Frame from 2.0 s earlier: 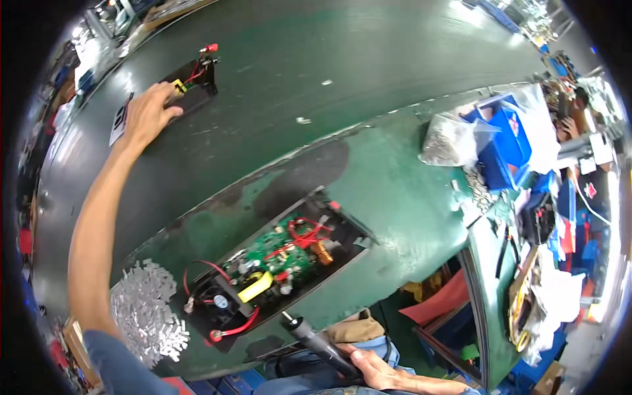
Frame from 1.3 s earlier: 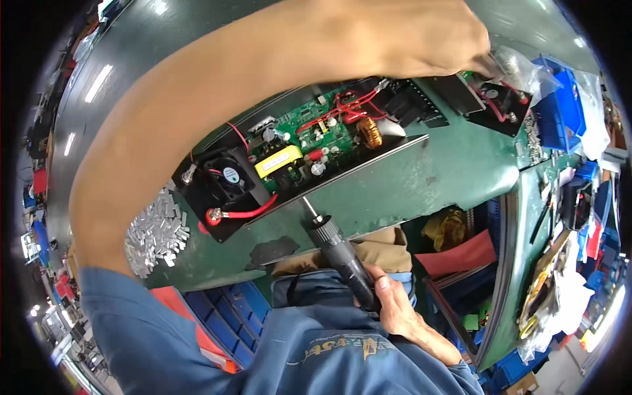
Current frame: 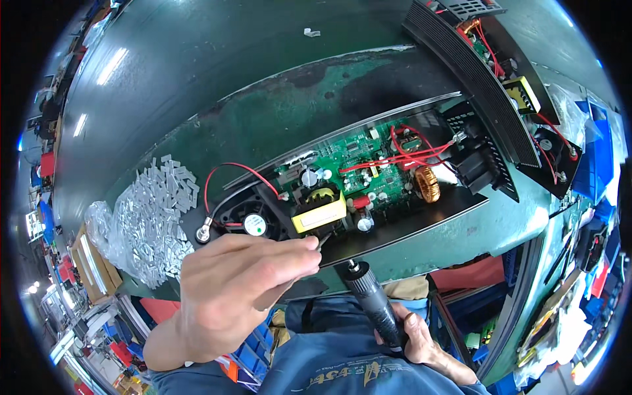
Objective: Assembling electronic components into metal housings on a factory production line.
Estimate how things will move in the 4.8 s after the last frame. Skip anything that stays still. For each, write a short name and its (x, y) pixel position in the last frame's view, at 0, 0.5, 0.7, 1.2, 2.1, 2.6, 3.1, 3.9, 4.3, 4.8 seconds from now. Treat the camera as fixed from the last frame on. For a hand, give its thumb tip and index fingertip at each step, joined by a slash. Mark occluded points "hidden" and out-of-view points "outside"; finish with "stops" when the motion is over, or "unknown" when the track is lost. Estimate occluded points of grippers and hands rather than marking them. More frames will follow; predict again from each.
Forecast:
black electric screwdriver: (375, 304) (375, 305) (373, 305) (374, 305) (374, 307) (425, 292) (464, 275) (508, 191) (523, 215) (523, 215)
metal tweezers: (291, 272) (292, 278) (287, 276) (286, 273) (289, 261) (243, 294) hidden hidden (356, 378) (347, 282)
left hand: (302, 272)/(307, 257) (299, 276)/(310, 262) (302, 274)/(307, 260) (305, 271)/(307, 256) (304, 269)/(301, 259) (232, 292)/(224, 286) (182, 243)/(181, 232) (145, 246)/(138, 236) (378, 342)/(377, 318) (381, 273)/(378, 252)
right hand: (414, 318)/(371, 312) (409, 321)/(371, 312) (409, 324)/(370, 311) (402, 313)/(367, 304) (404, 310)/(365, 318) (451, 299)/(419, 283) (465, 297)/(460, 276) (502, 258)/(515, 241) (381, 336)/(386, 322) (434, 255)/(432, 232)

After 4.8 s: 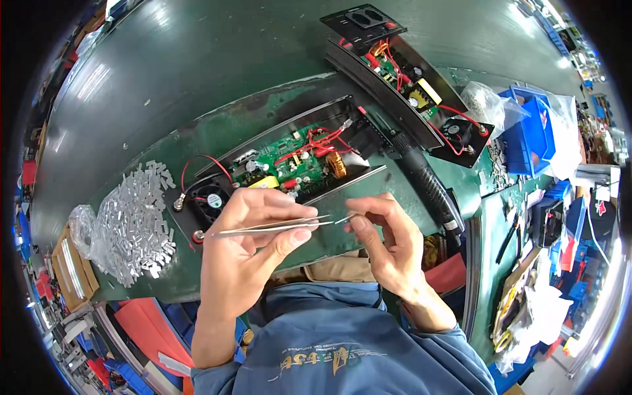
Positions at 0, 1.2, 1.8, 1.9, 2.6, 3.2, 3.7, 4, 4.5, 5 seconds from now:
black electric screwdriver: (423, 178) (362, 270) (354, 270) (356, 271) (356, 269) (357, 269) (359, 268) (357, 271) (389, 266) (429, 181)
metal tweezers: (272, 227) (284, 200) (292, 204) (296, 203) (289, 209) (296, 244) (322, 226) (317, 235) hidden hidden
small metal clamp plate: (344, 219) (321, 178) (324, 177) (325, 178) (324, 179) hidden hidden hidden hidden hidden
left hand: (293, 218)/(293, 208) (297, 196)/(298, 185) (307, 198)/(304, 183) (308, 200)/(306, 185) (305, 203)/(305, 190) (302, 212)/(302, 183) (302, 221)/(315, 189) (299, 224)/(310, 193) (270, 213)/(268, 192) (147, 228)/(142, 222)
right hand: (353, 224)/(347, 205) (358, 314)/(368, 288) (370, 295)/(354, 288) (385, 286)/(352, 288) (389, 278)/(349, 286) (376, 289)/(352, 290) (391, 283)/(355, 286) (385, 272)/(347, 286) (414, 279)/(384, 274) (439, 213)/(450, 188)

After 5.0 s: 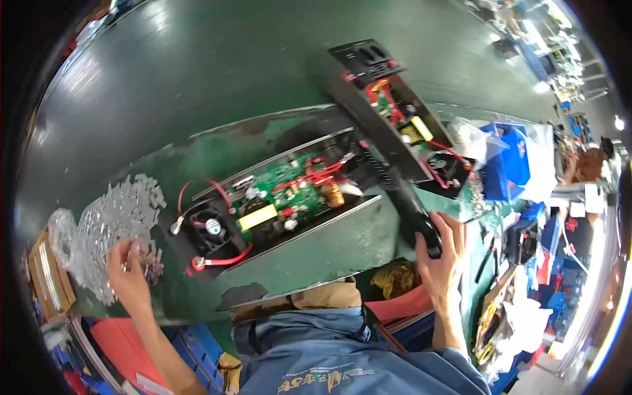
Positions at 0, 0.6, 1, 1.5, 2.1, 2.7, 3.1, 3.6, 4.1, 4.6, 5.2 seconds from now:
black electric screwdriver: (411, 209) (411, 213) (411, 213) (411, 213) (403, 211) (324, 298) (327, 297) (331, 302) (331, 302) (331, 301) (326, 300)
metal tweezers: hidden hidden (227, 298) (263, 238) (259, 235) (267, 235) (264, 239) (266, 242) (278, 249) (307, 261) (303, 266)
small metal clamp plate: hidden hidden hidden (325, 247) (290, 229) (302, 216) (298, 217) (301, 215) (301, 216) hidden hidden
left hand: (128, 249)/(123, 243) (133, 287)/(126, 278) (179, 294)/(219, 255) (274, 247)/(268, 224) (270, 238)/(265, 228) (279, 231)/(277, 222) (277, 235)/(272, 223) (279, 233)/(277, 223) (288, 243)/(286, 230) (281, 253)/(293, 226) (285, 251)/(296, 228)
right hand: (421, 239)/(431, 215) (269, 315)/(261, 296) (293, 285)/(289, 268) (333, 252)/(329, 234) (413, 250)/(429, 226) (330, 333)/(338, 308) (349, 318)/(337, 305) (362, 304)/(324, 318) (359, 313)/(323, 315) (342, 331)/(329, 319) (355, 306)/(320, 319)

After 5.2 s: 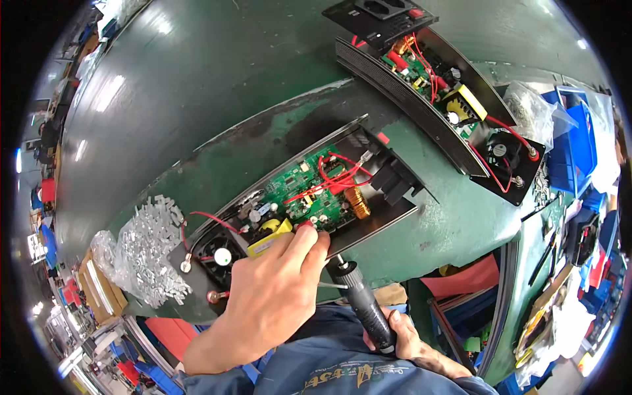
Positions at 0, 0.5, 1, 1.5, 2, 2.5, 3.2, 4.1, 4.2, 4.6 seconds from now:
open black inverter housing with fan and circuit board: (298, 205) (191, 122) (147, 55) (70, 174) stops
open black inverter housing with socket panel on top: (439, 97) (439, 97) (439, 97) (443, 95) (309, 221) (300, 250) (329, 206) (326, 226) (327, 227) (332, 226)
black electric screwdriver: (365, 304) (386, 302) (386, 303) (407, 308) (491, 254) (472, 194) (472, 199) stops
metal tweezers: (331, 285) (208, 218) (112, 62) (155, 135) (314, 295) (312, 238) (312, 146) (313, 280) (317, 278) (326, 291)
left hand: (311, 266)/(322, 242) (191, 193)/(190, 176) (119, 63)/(117, 55) (405, 114)/(408, 101) (299, 275)/(299, 271) (212, 241)/(196, 228) (304, 154)/(297, 134) (316, 275)/(285, 281) (313, 276)/(284, 289) (330, 279)/(306, 288)
right hand: (394, 315)/(359, 320) (408, 319)/(386, 302) (410, 323)/(389, 298) (430, 335)/(408, 296) (486, 283)/(476, 256) (460, 245)/(470, 228) (441, 268)/(451, 253) (470, 174)/(471, 152) (496, 139)/(498, 124) (544, 136)/(542, 125)

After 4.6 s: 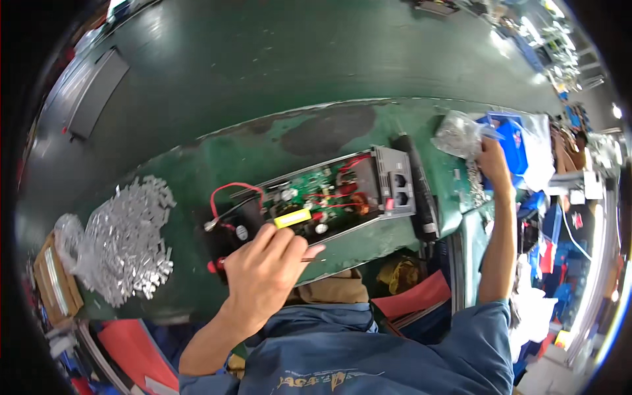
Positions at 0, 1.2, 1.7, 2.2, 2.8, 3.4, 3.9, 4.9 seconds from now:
black electric screwdriver: (418, 188) (418, 188) (418, 188) (418, 188) (418, 188) (418, 188) (418, 188) (326, 299)
metal tweezers: (310, 259) (284, 181) (276, 182) (273, 260) (276, 247) (273, 244) (261, 241) (269, 245)
small metal clamp plate: hidden hidden hidden (321, 268) (324, 256) (324, 252) (307, 246) (297, 233)
left hand: (311, 251)/(294, 255) (281, 184)/(274, 172) (268, 188)/(269, 175) (246, 238)/(278, 254) (292, 258)/(280, 235) (287, 252)/(274, 230) (280, 248)/(268, 232) (280, 242)/(277, 235)
right hand: (477, 153)/(475, 145) (358, 260)/(360, 254) (348, 242)/(355, 237) (326, 263)/(322, 254) (327, 262)/(332, 245) (326, 257)/(334, 243) (354, 251)/(363, 236) (336, 332)/(339, 307)

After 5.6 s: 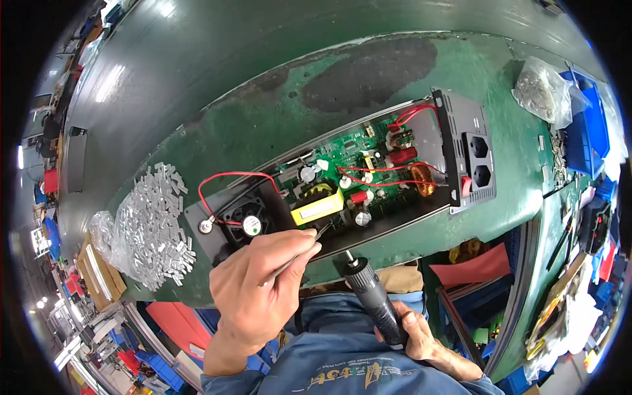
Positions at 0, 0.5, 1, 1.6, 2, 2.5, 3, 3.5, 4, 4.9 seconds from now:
right hand: (407, 316)/(373, 312) (413, 317)/(372, 319) (411, 318)/(371, 314) (410, 319)/(372, 312) (410, 318)/(373, 311) (409, 318)/(372, 313) (410, 320)/(369, 317) (409, 320)/(370, 318) (408, 320)/(368, 317) (421, 315)/(374, 309)

